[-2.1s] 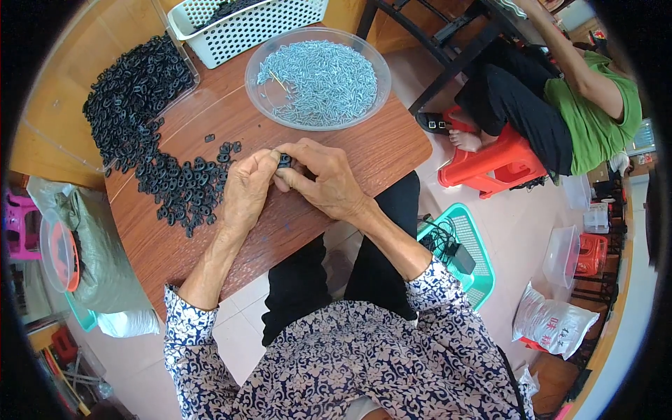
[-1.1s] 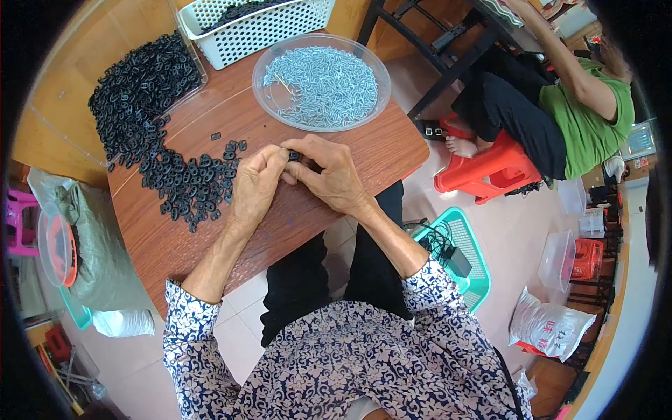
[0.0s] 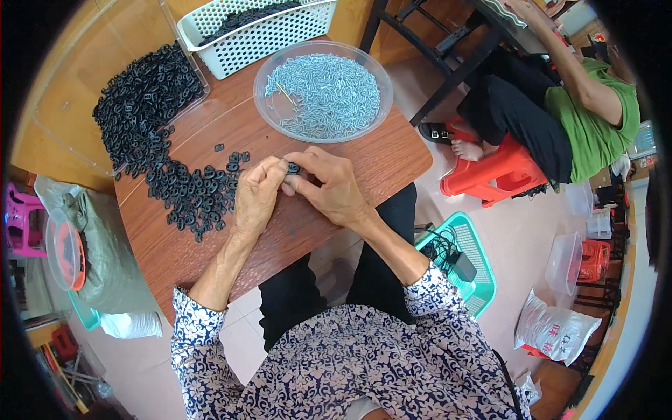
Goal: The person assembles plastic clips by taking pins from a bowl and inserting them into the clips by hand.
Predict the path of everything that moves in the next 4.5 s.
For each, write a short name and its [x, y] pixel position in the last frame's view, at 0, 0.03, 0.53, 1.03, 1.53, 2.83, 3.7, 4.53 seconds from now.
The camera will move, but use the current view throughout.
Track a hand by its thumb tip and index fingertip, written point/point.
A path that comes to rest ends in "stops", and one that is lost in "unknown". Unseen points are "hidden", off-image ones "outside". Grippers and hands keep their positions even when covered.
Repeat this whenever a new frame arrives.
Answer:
small black plastic clip insert: [218, 147] [218, 147] [218, 147] [218, 147] [218, 147] [276, 173] [281, 177] [286, 180]
left hand: [282, 163]/[288, 182] [282, 164]/[288, 182] [288, 165]/[293, 179] [299, 182]/[301, 182] [202, 179]/[209, 164] [267, 177]/[271, 176] [274, 178]/[281, 176] [280, 181]/[286, 181]
right hand: [291, 183]/[287, 161] [292, 183]/[288, 161] [296, 172]/[289, 161] [249, 19]/[250, 18] [304, 176]/[297, 168] [287, 166]/[281, 156] [285, 156]/[285, 152] [291, 101]/[292, 101]

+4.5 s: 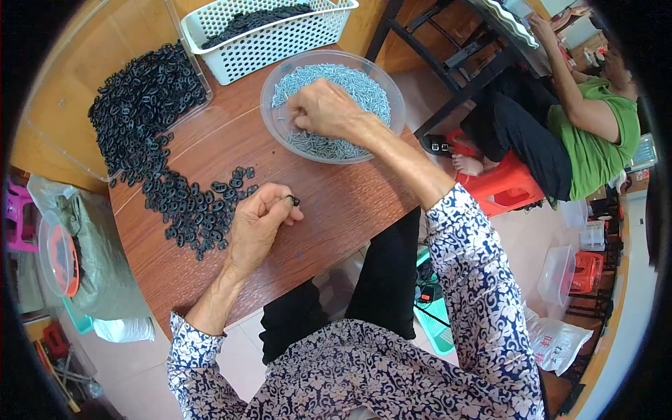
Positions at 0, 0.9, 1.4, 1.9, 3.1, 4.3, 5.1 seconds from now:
small metal pin: hidden hidden [288, 115] [304, 195] [300, 202] [300, 194] hidden
right hand: [299, 114]/[301, 113] [284, 124]/[287, 125] [298, 114]/[295, 109] [305, 195]/[303, 192] [302, 201]/[296, 192] [301, 188]/[303, 194] [296, 192]/[296, 196]

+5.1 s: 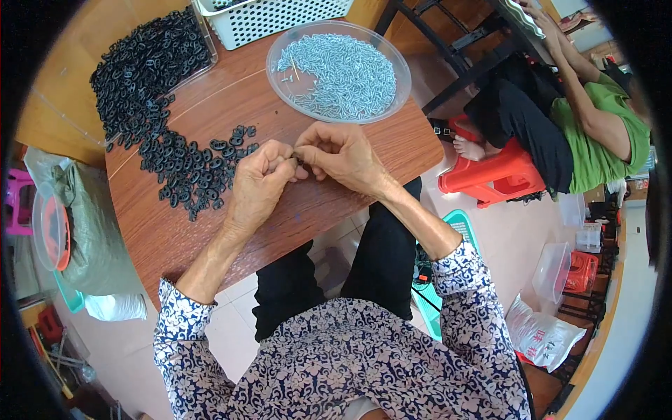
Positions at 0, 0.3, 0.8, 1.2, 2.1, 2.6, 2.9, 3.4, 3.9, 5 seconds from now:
small black plastic clip insert: [296, 157] [294, 153] hidden hidden hidden [316, 140] [313, 142] [308, 146] stops
black oval plastic clip: hidden hidden [217, 143] [231, 132] [289, 143] [289, 137] [293, 143] [293, 143] [288, 138] [293, 137]
left hand: [292, 161]/[294, 165] [290, 158]/[294, 160] [212, 148]/[219, 130] [230, 145]/[234, 129] [292, 150]/[297, 140] [278, 136]/[284, 130] [282, 140]/[288, 135] [281, 139]/[289, 134] [278, 137]/[286, 128] [282, 136]/[289, 129]
right hand: [298, 151]/[298, 156] [296, 156]/[300, 162] [305, 162]/[304, 158] [305, 163]/[302, 158] [307, 154]/[302, 146] [312, 145]/[303, 137] [310, 149]/[301, 136] [304, 157]/[300, 147] [311, 149]/[305, 140] [310, 149]/[304, 136]

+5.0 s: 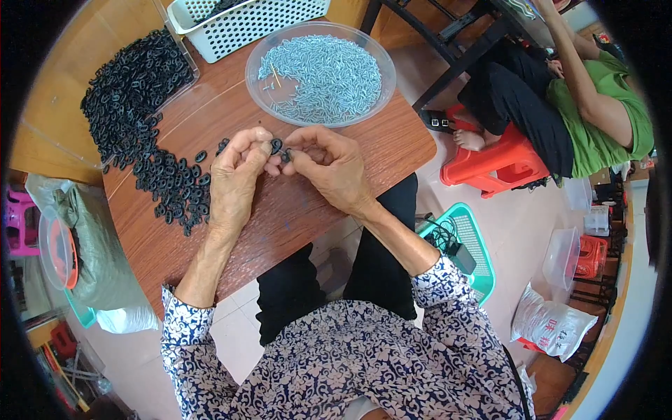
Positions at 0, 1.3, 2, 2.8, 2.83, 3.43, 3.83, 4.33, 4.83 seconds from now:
black oval plastic clip: [275, 146] [282, 148] [283, 143] [284, 145] [283, 145] [282, 151] [282, 154] [283, 157] [287, 159]
left hand: [264, 147]/[271, 138] [278, 156]/[287, 153] [277, 151]/[288, 154] [276, 147]/[285, 157] [275, 147]/[284, 158] [271, 152]/[274, 168] [271, 151]/[271, 170] [271, 150]/[269, 173] [275, 155]/[268, 175]
right hand: [293, 157]/[286, 145] [297, 155]/[290, 140] [296, 153]/[291, 140] [294, 155]/[290, 135] [293, 156]/[289, 135] [290, 164]/[281, 139] [281, 174]/[273, 145] stops

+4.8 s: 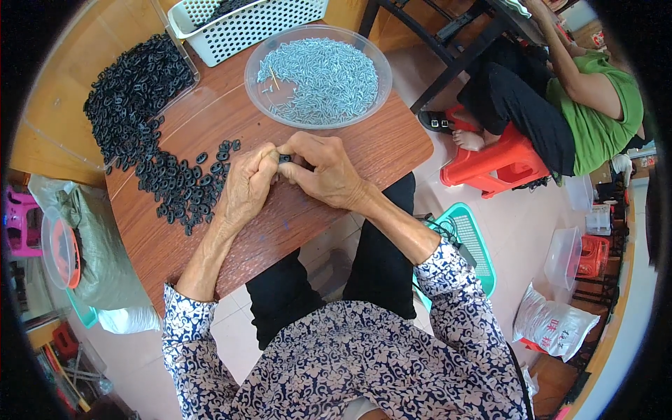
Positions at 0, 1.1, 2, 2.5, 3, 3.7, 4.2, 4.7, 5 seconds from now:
small black plastic clip insert: hidden hidden hidden hidden hidden [263, 144] [272, 155] [276, 157] [278, 160]
left hand: [273, 155]/[266, 174] [288, 170]/[289, 171] [213, 132]/[212, 138] [217, 145]/[220, 142] [221, 140]/[221, 137] [256, 148]/[261, 149] [269, 158]/[279, 161] [269, 157]/[275, 158] [271, 160]/[276, 163]
right hand: [280, 171]/[280, 155] outside [302, 155]/[295, 150] [300, 157]/[294, 152] [300, 158]/[294, 154] [274, 152]/[270, 143] [278, 147]/[274, 144] [282, 88]/[281, 85] [276, 95]/[275, 94]

